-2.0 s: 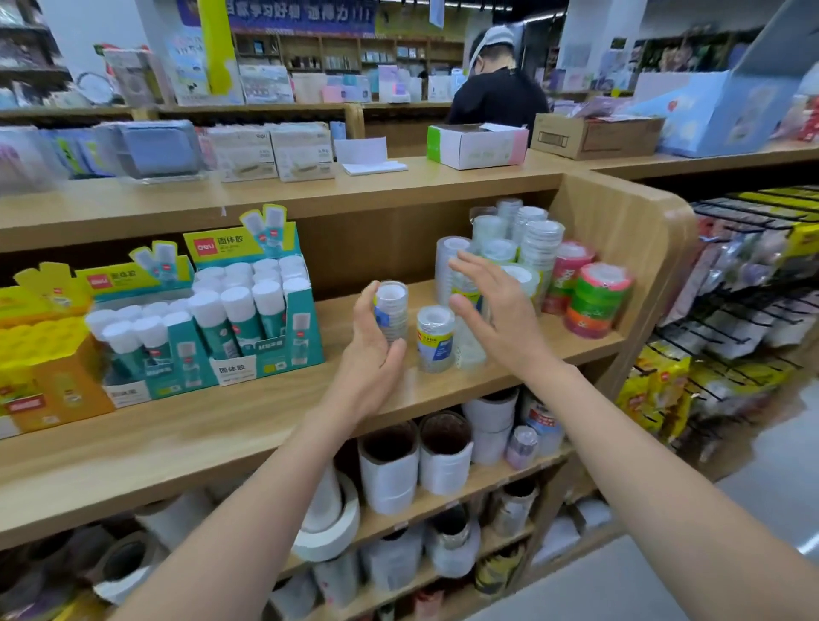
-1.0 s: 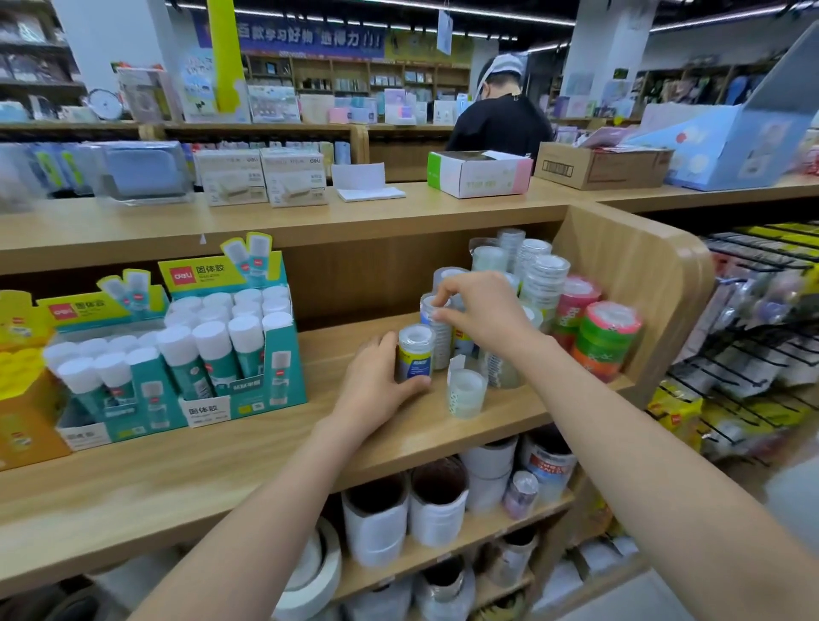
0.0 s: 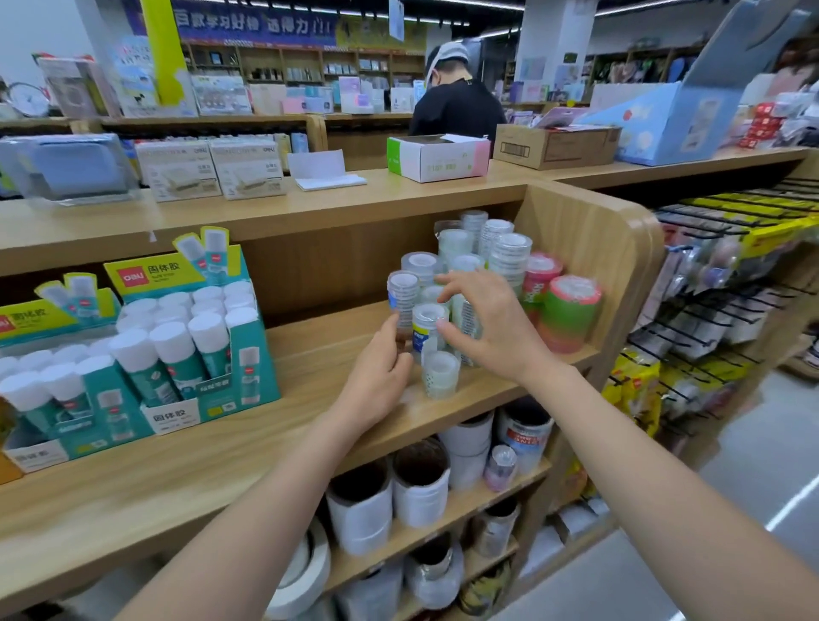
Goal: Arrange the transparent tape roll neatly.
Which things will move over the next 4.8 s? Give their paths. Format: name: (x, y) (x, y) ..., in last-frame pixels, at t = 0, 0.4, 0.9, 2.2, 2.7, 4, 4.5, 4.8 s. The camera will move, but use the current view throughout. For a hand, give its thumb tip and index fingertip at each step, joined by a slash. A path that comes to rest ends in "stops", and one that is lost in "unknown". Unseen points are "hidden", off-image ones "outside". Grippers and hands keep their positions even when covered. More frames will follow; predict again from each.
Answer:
clear tape stack with yellow and blue label: (429, 329) (429, 329) (418, 326) (417, 319) (410, 316) stops
short clear tape roll: (440, 373) (439, 367) (437, 359) (444, 349) stops
left hand: (407, 355)/(416, 317) (440, 384)/(413, 320) (451, 374)/(405, 319) (466, 365)/(383, 305) (487, 359)/(390, 301) (489, 354)/(444, 286) (412, 419)/(381, 371) (410, 428)/(383, 378)
right hand: (437, 319)/(441, 298) (436, 372)/(456, 302) (447, 364)/(453, 322) (460, 321)/(516, 273) (515, 315)/(554, 270) (531, 324)/(554, 269) (434, 383)/(436, 329) (437, 375)/(436, 326)

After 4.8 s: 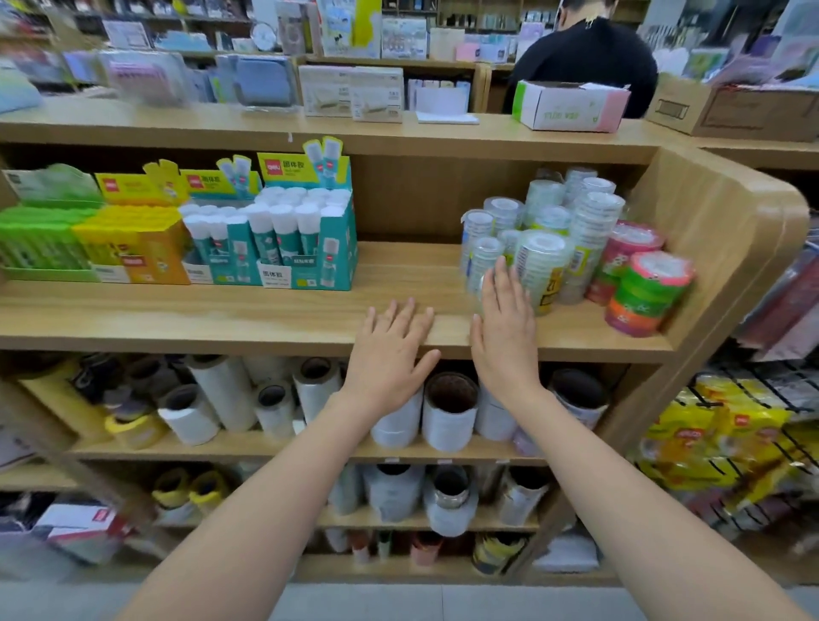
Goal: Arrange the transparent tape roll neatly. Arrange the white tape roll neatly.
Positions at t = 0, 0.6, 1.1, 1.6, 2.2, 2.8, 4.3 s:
clear tape stack with yellow and blue label: (485, 261) (485, 261) (485, 261) (476, 248) (473, 241) (464, 245) hidden
left hand: (437, 345)/(430, 299) (433, 339)/(423, 295) (480, 308)/(427, 238) (499, 300)/(450, 228) (495, 297)/(450, 220) (439, 303)/(429, 262) outside
right hand: (480, 313)/(494, 269) (486, 299)/(479, 259) (497, 256)/(510, 213) (510, 245)/(521, 218) (506, 247)/(509, 221) (457, 269)/(456, 232) outside

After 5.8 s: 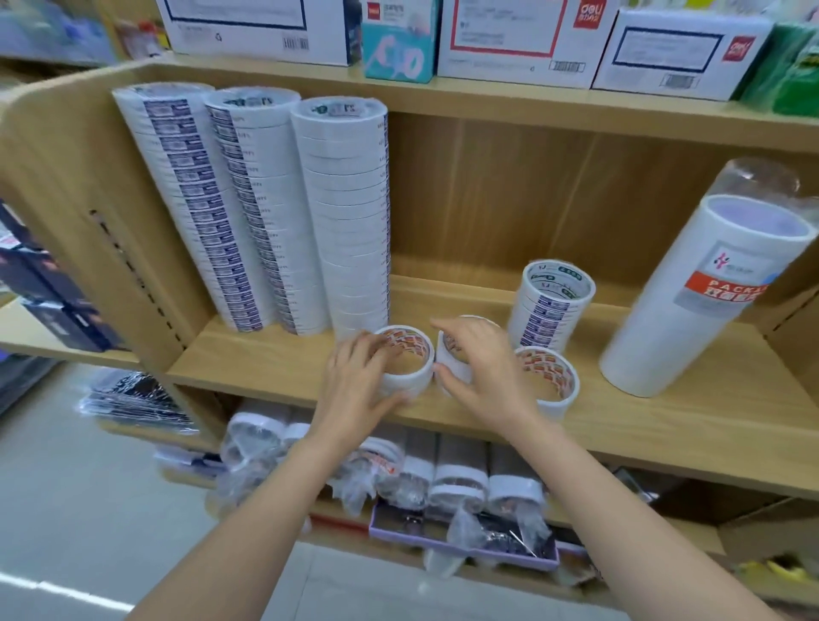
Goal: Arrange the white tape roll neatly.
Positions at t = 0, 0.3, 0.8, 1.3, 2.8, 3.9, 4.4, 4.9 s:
white tape roll with red-printed core: (402, 360) (389, 359) (371, 323) (456, 319) (470, 332) (470, 341) (479, 351) (598, 392)
white tape roll with red-printed core: (463, 351) (463, 351) (463, 351) (463, 351) (467, 375) (464, 377) (469, 385) (577, 426)
white tape roll with red-printed core: (545, 382) (545, 382) (545, 382) (545, 382) (543, 297) (487, 300) (496, 307) (623, 346)
left hand: (406, 397)/(395, 352) (376, 396)/(353, 327) (356, 371)/(367, 341) (445, 359)/(436, 294) (486, 364)/(450, 292) (462, 293)/(482, 285) (472, 305)/(472, 297) (602, 336)/(587, 327)
right hand: (437, 364)/(433, 323) (406, 403)/(388, 362) (385, 366)/(389, 333) (449, 342)/(459, 308) (522, 322)/(536, 295) (498, 316)/(508, 299) (478, 350)/(513, 326) (602, 392)/(631, 366)

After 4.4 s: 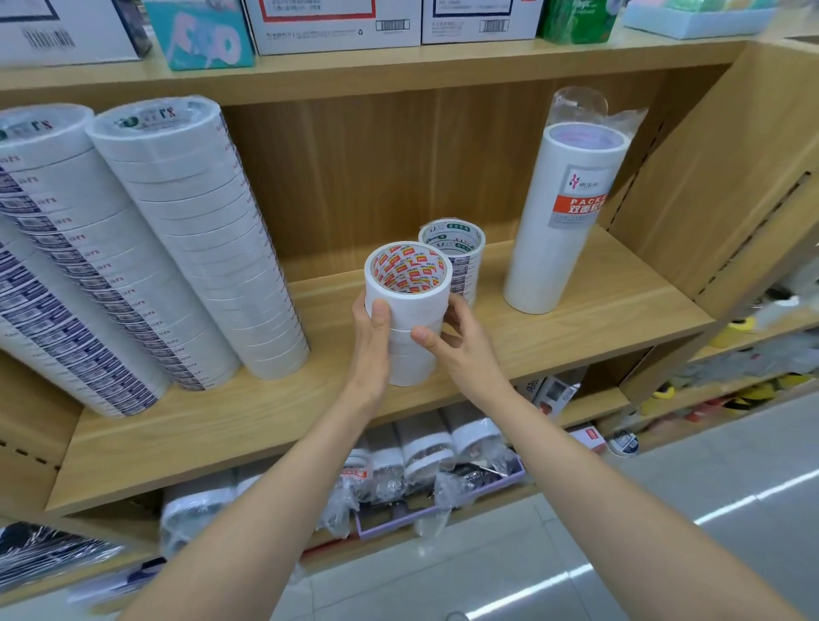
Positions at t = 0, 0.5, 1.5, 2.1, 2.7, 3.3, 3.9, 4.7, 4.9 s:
white tape roll with red-printed core: (409, 332) (517, 326) (580, 321) (641, 263) (636, 251) stops
white tape roll with red-printed core: (409, 365) (518, 359) (570, 352) (626, 298) (617, 285) stops
white tape roll with red-printed core: (408, 283) (527, 278) (600, 275) (664, 225) (656, 216) stops
tall wrapped white tape pack with red label: (564, 216) (564, 216) (564, 216) (564, 214) (559, 219) (479, 286) (338, 272) (324, 255) (324, 255)
left hand: (391, 291)/(381, 281) (512, 278)/(490, 272) (565, 305)/(555, 284) (587, 291)/(516, 264) (591, 276)/(509, 255) (505, 360)/(433, 334) (322, 368)/(294, 334) (350, 363)/(336, 321) (389, 367)/(379, 323)
right hand: (408, 331)/(429, 295) (523, 324)/(535, 292) (567, 333)/(614, 292) (632, 282)/(675, 244) (640, 264)/(644, 235) (486, 352)/(489, 296) (345, 357)/(375, 286) (385, 334)/(402, 290) (444, 328)/(467, 294)

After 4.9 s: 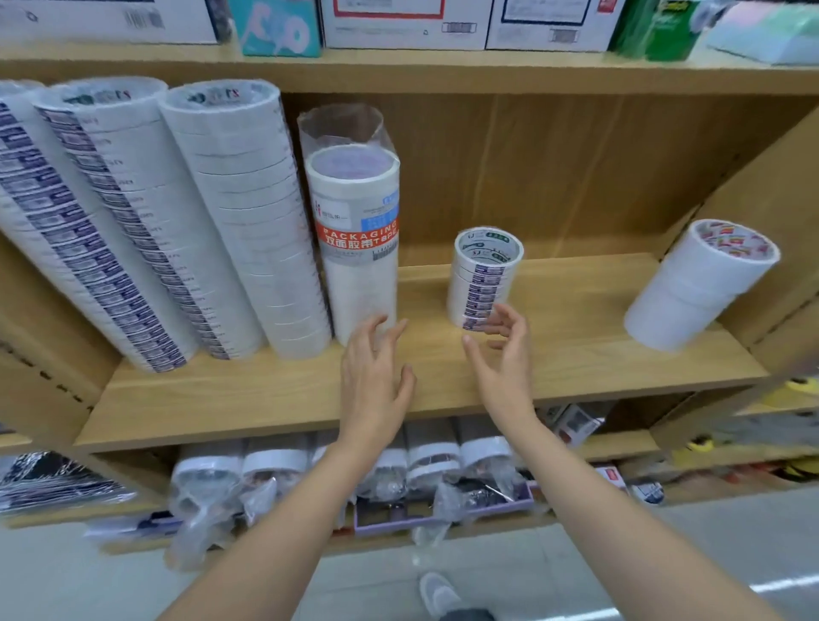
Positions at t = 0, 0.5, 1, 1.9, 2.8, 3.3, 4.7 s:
white tape roll with red-printed core: (694, 287) (694, 287) (694, 287) (694, 287) (663, 313) (509, 326) (435, 275)
white tape roll with red-printed core: (663, 320) (663, 320) (663, 320) (663, 320) (644, 348) (503, 364) (440, 309)
white tape roll with red-printed core: (727, 253) (727, 253) (727, 253) (727, 253) (691, 271) (521, 285) (435, 239)
short white tape stack with purple labels: (482, 278) (484, 277) (460, 291) (548, 273) (554, 271) (554, 271) (545, 272)
left hand: (405, 366)/(401, 322) (417, 356)/(388, 298) (445, 348)/(413, 306) (552, 336)/(518, 286) (663, 332)/(634, 288) (498, 361)/(460, 315) (490, 343)/(478, 288)
right hand: (466, 337)/(495, 306) (469, 306)/(508, 271) (457, 327)/(471, 285) (660, 320)/(734, 306) (663, 341)/(692, 301) (509, 360)/(536, 310) (529, 302)/(581, 267)

